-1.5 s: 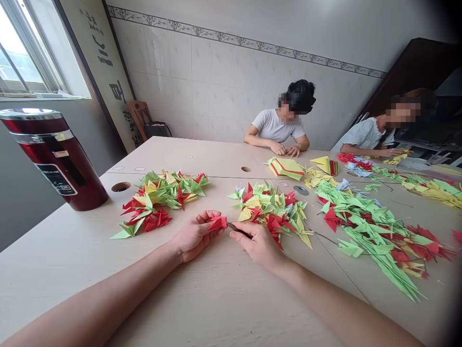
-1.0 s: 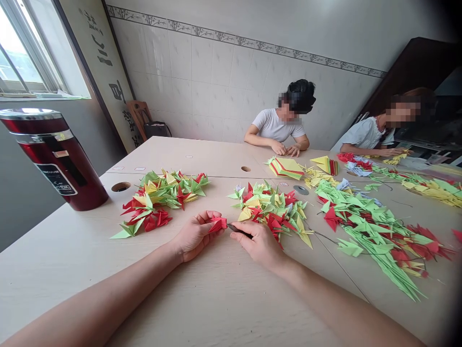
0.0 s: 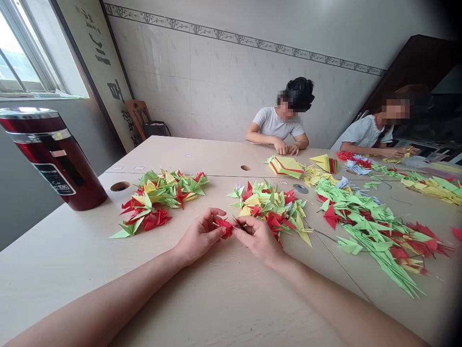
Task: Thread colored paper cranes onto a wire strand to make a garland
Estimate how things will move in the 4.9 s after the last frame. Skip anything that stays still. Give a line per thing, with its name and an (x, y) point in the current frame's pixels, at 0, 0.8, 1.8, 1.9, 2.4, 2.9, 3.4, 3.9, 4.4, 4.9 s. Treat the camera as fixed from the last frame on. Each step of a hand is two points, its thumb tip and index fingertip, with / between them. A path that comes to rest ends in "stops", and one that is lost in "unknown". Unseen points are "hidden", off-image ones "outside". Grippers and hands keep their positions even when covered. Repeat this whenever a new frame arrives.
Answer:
black thread snips: (241, 227) (244, 231) (243, 231) (243, 232) (244, 229) (245, 231) (245, 231) (248, 226) (288, 198) (251, 226)
red paper crane: (224, 227) (228, 234) (229, 235) (230, 235) (229, 227) (230, 225) (229, 229) (233, 222) (281, 191) (286, 194)
red paper crane: (180, 196) (180, 196) (180, 196) (180, 196) (180, 196) (180, 196) (180, 196) (180, 196) (193, 201) (208, 207)
left hand: (230, 227)/(226, 217) (231, 230)/(228, 216) (232, 228)/(227, 228) (234, 229)/(230, 229) (232, 230)/(233, 221) (230, 229)/(231, 230) (230, 229)/(229, 235) (226, 228)/(229, 226) (194, 210)/(194, 201) (210, 210)/(215, 209)
right hand: (233, 228)/(232, 232) (234, 230)/(230, 229) (235, 232)/(235, 229) (235, 231)/(234, 228) (231, 230)/(230, 228) (231, 231)/(230, 229) (231, 232)/(231, 234) (237, 226)/(235, 224) (280, 191)/(280, 188) (243, 224)/(238, 221)

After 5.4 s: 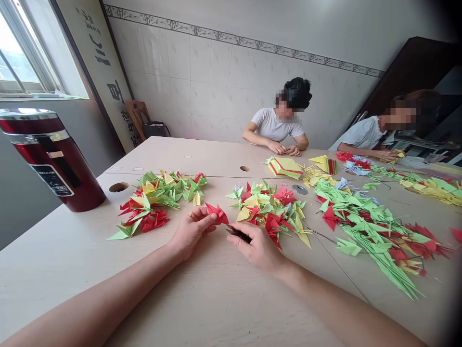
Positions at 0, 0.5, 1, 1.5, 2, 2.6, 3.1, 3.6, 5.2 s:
red paper crane: (217, 214) (221, 219) (220, 220) (221, 222) (222, 221) (222, 219) (221, 225) (225, 229) hidden
left hand: (217, 215)/(213, 217) (224, 223)/(223, 222) (226, 225)/(222, 225) (226, 229)/(220, 224) (227, 230)/(222, 224) (221, 223)/(215, 219) (216, 228)/(221, 214) (217, 231)/(224, 216) (207, 216)/(201, 199)

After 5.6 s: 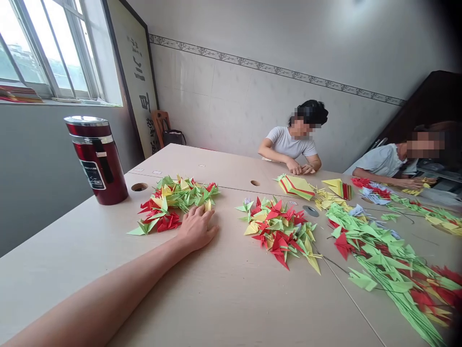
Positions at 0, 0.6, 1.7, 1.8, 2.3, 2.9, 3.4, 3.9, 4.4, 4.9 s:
black thread snips: hidden hidden (260, 244) (262, 242) (265, 245) (267, 243) (264, 243) (260, 242) (256, 243) (251, 241)
yellow paper crane: (209, 204) hidden (253, 234) (253, 233) (256, 232) (254, 233) (253, 238) (247, 231) (252, 232) (234, 214)
left hand: (217, 226)/(215, 211) (218, 219)/(216, 207) (249, 234)/(248, 232) (249, 234)/(247, 230) (248, 237)/(246, 235) (245, 230)/(240, 222) (253, 246)/(259, 235) (247, 237)/(243, 239) (251, 237)/(247, 241) (234, 217)/(234, 219)

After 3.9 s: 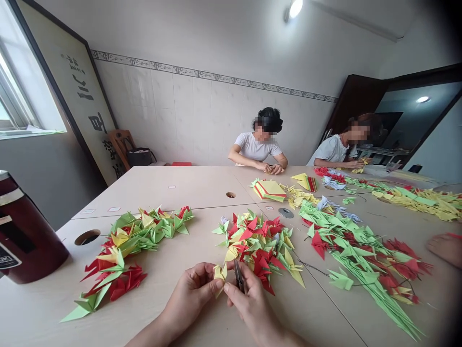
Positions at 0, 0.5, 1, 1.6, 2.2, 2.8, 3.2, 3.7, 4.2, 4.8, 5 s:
black thread snips: (240, 278) (236, 281) (230, 281) (230, 281) (232, 281) (234, 282) (233, 283) (234, 279) (232, 283) (237, 282) (238, 282)
yellow paper crane: (220, 276) (224, 278) (203, 257) (214, 266) (215, 266) (216, 267) (215, 268) (212, 265) (215, 272) (218, 277) (221, 282)
left hand: (224, 279)/(220, 280) (226, 279)/(224, 283) (206, 256)/(207, 257) (214, 267)/(214, 268) (216, 270)/(214, 269) (216, 271)/(214, 270) (217, 270)/(216, 270) (213, 265)/(210, 265) (218, 270)/(215, 264) (222, 275)/(221, 268) (224, 281)/(227, 267)
right hand: (223, 281)/(226, 270) (222, 282)/(224, 280) (227, 279)/(221, 276) (223, 285)/(217, 281) (225, 284)/(216, 272) (225, 284)/(216, 271) (225, 283)/(215, 273) (227, 280)/(220, 271) (224, 285)/(218, 285) (226, 286)/(226, 265) (227, 283)/(225, 267)

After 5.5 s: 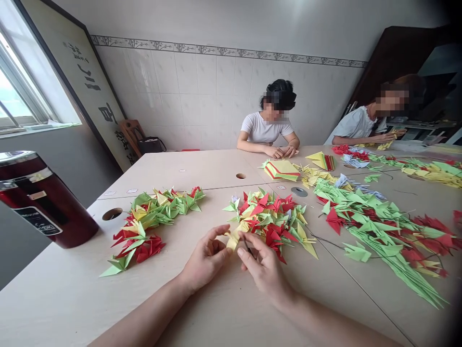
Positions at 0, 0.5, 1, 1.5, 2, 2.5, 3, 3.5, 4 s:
yellow paper crane: (234, 240) (227, 221) (223, 227) (223, 227) hidden hidden hidden hidden hidden
green paper crane: hidden hidden (181, 204) (222, 226) (219, 230) (223, 233) stops
left hand: (232, 247)/(231, 229) (189, 219)/(184, 203) (193, 222)/(194, 208) (219, 230)/(222, 223) (223, 234)/(216, 226) (228, 239)/(223, 236) (231, 243)/(222, 238) (228, 239)/(221, 238) (220, 241)/(217, 236)
right hand: (240, 247)/(237, 233) (246, 247)/(244, 229) (238, 254)/(233, 247) (237, 256)/(232, 249) (234, 255)/(229, 252) (236, 252)/(229, 241) (237, 251)/(228, 240) (237, 250)/(228, 240) (239, 249)/(234, 236)

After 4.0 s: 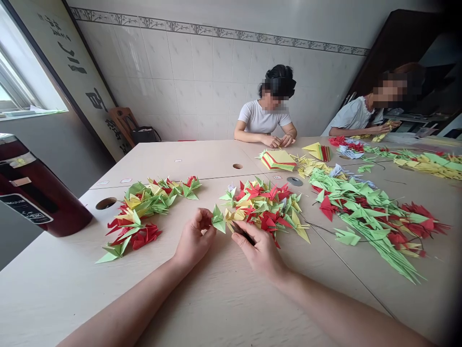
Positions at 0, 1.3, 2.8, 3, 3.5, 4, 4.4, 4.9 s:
black thread snips: (244, 233) (239, 236) (233, 246) (235, 242) stops
green paper crane: (219, 220) (227, 230) (216, 215) stops
green paper crane: (189, 193) (189, 193) (190, 200) (213, 228) (215, 231) stops
left hand: (216, 228)/(213, 223) (223, 233)/(225, 231) (192, 205)/(192, 201) (212, 229)/(207, 226) (218, 234)/(212, 220) (220, 234)/(214, 227) stops
right hand: (235, 235)/(229, 223) (235, 237)/(225, 230) (226, 251)/(221, 239) (226, 246)/(222, 240) (228, 242)/(222, 237) (229, 241)/(224, 240) (229, 240)/(225, 243) (229, 241)/(226, 244)

